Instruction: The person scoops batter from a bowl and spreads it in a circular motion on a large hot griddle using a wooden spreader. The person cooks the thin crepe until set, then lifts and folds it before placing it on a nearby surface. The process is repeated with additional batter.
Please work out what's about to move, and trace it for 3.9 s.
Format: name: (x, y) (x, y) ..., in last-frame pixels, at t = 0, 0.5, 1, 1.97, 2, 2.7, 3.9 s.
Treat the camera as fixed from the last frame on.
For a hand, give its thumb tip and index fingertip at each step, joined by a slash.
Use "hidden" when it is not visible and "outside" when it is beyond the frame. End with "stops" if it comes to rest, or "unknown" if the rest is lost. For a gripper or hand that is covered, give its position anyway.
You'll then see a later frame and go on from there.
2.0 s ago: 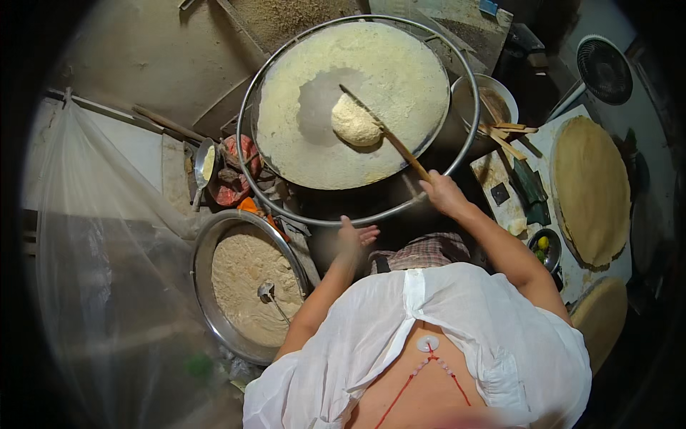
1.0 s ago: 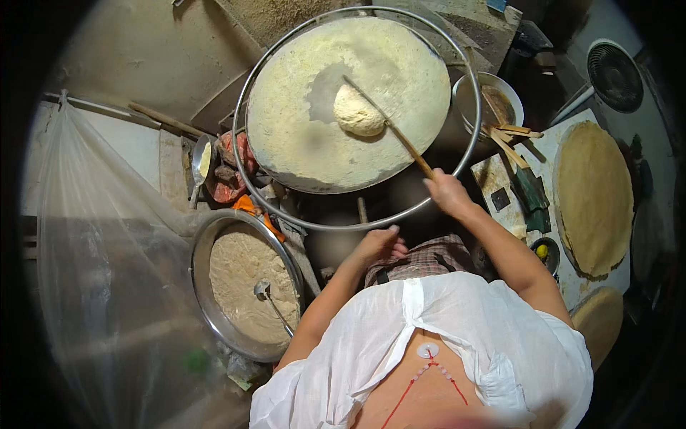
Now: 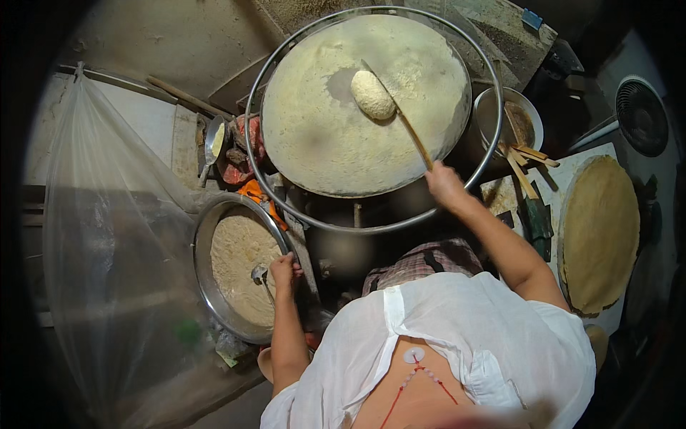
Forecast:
lump of dough: (372, 95) (374, 88) (357, 87) (305, 121) (297, 127) (254, 294) hidden
short wooden spreader: (400, 116) (430, 116) (393, 134) (344, 158) (338, 163) (363, 174) (435, 94)
metal ladle: (267, 287) (266, 291) (236, 298) (325, 168) (318, 181) (264, 303) (264, 303)
left hand: (289, 257)/(292, 262) (278, 306)/(276, 307) (250, 312)/(254, 317) (333, 143)/(333, 156) (321, 155)/(320, 169) (275, 253)/(283, 259) (301, 205)/(304, 208)
right hand: (426, 173)/(436, 174) (433, 178)/(443, 179) (410, 184)/(420, 185) (380, 209)/(390, 207) (380, 218)/(390, 216) (402, 223)/(414, 225) (460, 136)/(471, 151)

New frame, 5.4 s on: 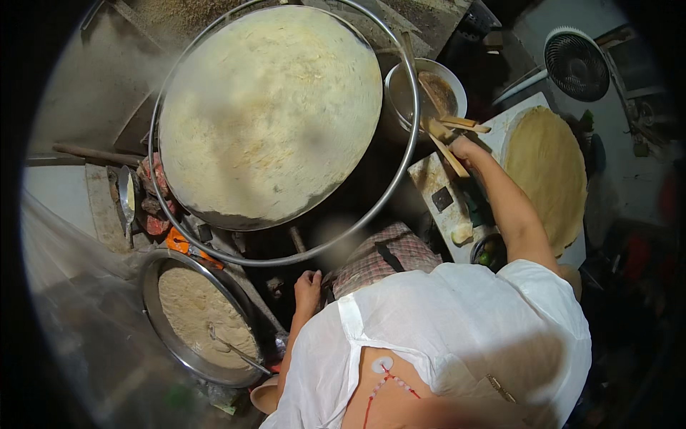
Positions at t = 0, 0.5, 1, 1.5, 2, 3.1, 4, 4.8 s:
long wooden spreader: (447, 153) (433, 145) (441, 174) (405, 161) (403, 113) (322, 202) (301, 204) (339, 179)
left hand: (318, 271)/(316, 276) (319, 261)/(313, 262) (361, 235)/(355, 239) (385, 131)/(389, 104) (388, 96)/(381, 77) (307, 197)/(297, 179) (289, 199)/(281, 183) (337, 165)/(324, 148)
right hand: (447, 147)/(444, 151) (433, 150)/(432, 152) (443, 268)/(441, 271) (430, 243)/(436, 238) (463, 203)/(459, 178) (415, 273)/(407, 249) (388, 265)/(401, 272) (408, 255)/(417, 274)

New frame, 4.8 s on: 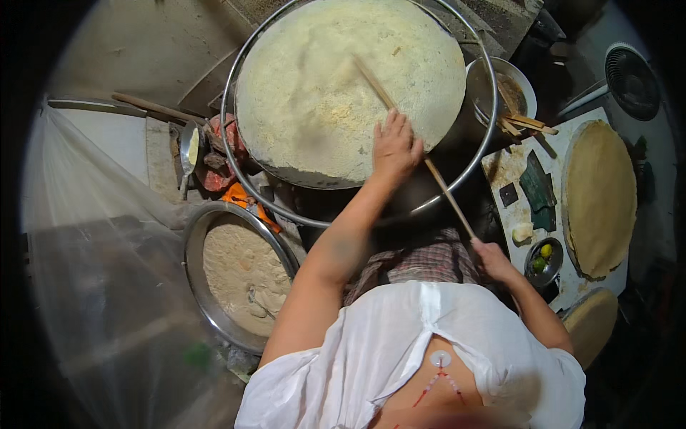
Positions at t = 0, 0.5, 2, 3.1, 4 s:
long wooden spreader: (420, 153) (419, 190) (369, 199) (378, 200) (451, 133)
left hand: (420, 139)/(409, 121) (414, 194)/(412, 172) (358, 202)/(349, 184) (363, 201)/(358, 183) (453, 105)/(447, 96)
right hand: (474, 241)/(478, 263) (474, 278)/(481, 287) (447, 267)/(461, 271) (453, 267)/(467, 273) (480, 220)/(487, 245)

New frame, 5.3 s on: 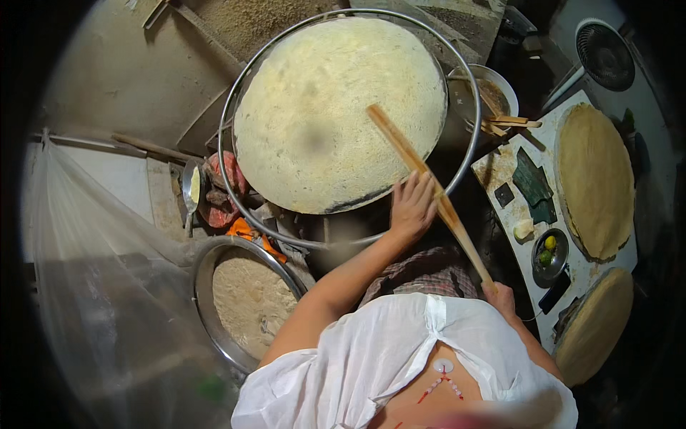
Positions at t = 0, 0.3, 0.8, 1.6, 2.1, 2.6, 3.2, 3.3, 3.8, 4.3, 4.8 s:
long wooden spreader: (433, 194) (414, 164) (424, 166) (444, 113) (328, 143) (328, 204) (499, 153) (516, 130) (524, 134) stops
green flat scraper: (531, 178) (531, 178) (531, 178) (531, 178) (531, 178) (531, 178) (531, 178) (531, 178) (519, 173) (531, 162) (483, 145)
left hand: (434, 202)/(431, 180) (415, 153)/(407, 138) (424, 157)/(413, 142) (448, 103)/(434, 85) (320, 125)/(305, 122) (304, 253)/(306, 246) (347, 292)/(344, 294) (349, 293)/(346, 295) (372, 295)/(372, 299) (343, 283)/(357, 288) (306, 236)/(322, 243)
right hand: (484, 284)/(492, 292) (469, 247)/(475, 270) (469, 257)/(473, 269) (489, 213)/(488, 194) (405, 199)/(392, 176) (408, 269)/(408, 253) (491, 152)/(479, 157) (518, 128)/(510, 134) (517, 189)/(531, 178) (542, 178)/(543, 176) (493, 153)/(493, 147)

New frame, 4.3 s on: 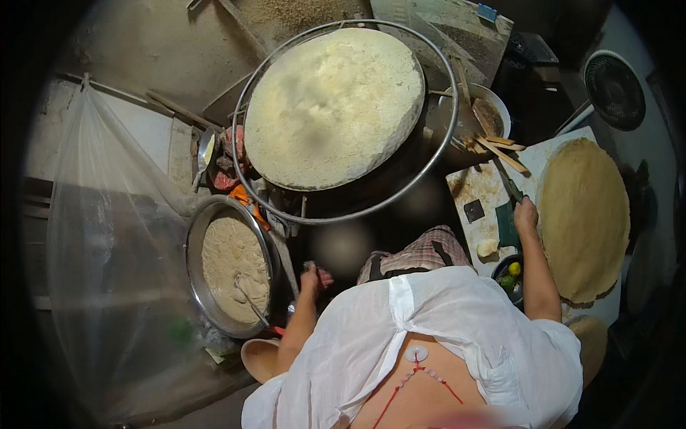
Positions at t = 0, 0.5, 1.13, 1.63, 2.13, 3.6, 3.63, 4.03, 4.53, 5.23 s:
round rotating griddle with steel ring: (334, 109) (333, 113) (338, 120) (333, 111) (333, 111) (333, 111) (333, 111) (323, 110) (313, 113) (333, 113)
green flat scraper: (509, 184) (442, 155) (424, 106) (400, 132) (404, 127) (347, 163) (348, 163) (346, 160) (338, 172) (320, 174)
left hand: (312, 262)/(323, 270) (286, 212)/(300, 222) (239, 176)/(245, 184) (370, 242)/(377, 246) (384, 237)/(382, 242) (320, 272)/(323, 282) (318, 267)/(323, 278) (270, 203)/(285, 206) (332, 240)/(337, 240) (280, 206)/(278, 214)
right hand: (519, 203)/(522, 201) (452, 164)/(457, 160) (436, 114)/(454, 87) (405, 143)/(423, 111) (412, 130)/(424, 96) (353, 150)/(369, 126) (352, 151)/(369, 127) (347, 156)/(360, 134) (341, 164)/(346, 163) (330, 171)/(340, 171)

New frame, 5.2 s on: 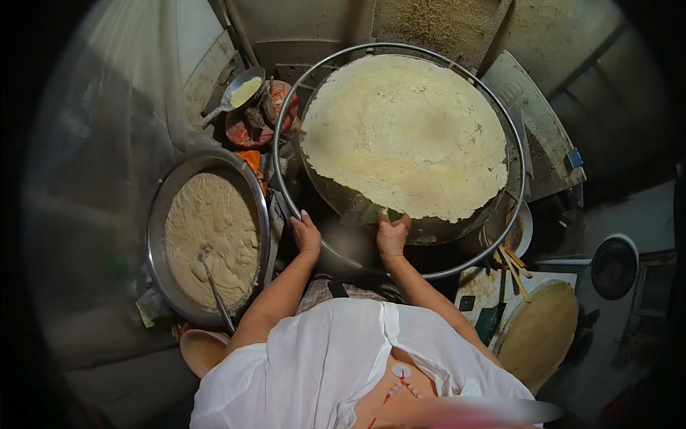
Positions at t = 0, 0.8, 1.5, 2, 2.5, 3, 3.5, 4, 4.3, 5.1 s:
large thin crepe: (403, 137) (410, 133) (416, 122) (449, 94) (422, 150) (406, 186) (440, 191) (577, 327) (536, 338) (529, 337)
green flat scraper: (377, 213) (382, 204) (386, 196) (506, 171) (520, 298) (491, 318) (484, 317) (478, 316) stops
left hand: (302, 209)/(292, 212) (371, 185)/(379, 176) (368, 118)/(368, 116) (452, 93)/(459, 90) (382, 210)/(386, 208) (357, 248)/(361, 246) (378, 255)/(385, 252) (538, 349)/(543, 350) (485, 348)/(498, 343) (464, 331)/(466, 318)
right hand: (385, 214)/(393, 219) (399, 164)/(418, 161) (407, 205)/(399, 185) (515, 181)/(517, 166) (530, 306)/(533, 301) (481, 305)/(487, 305) (524, 224)/(520, 221) (580, 379)/(579, 373) (517, 392)/(514, 392) (524, 390)/(520, 391)

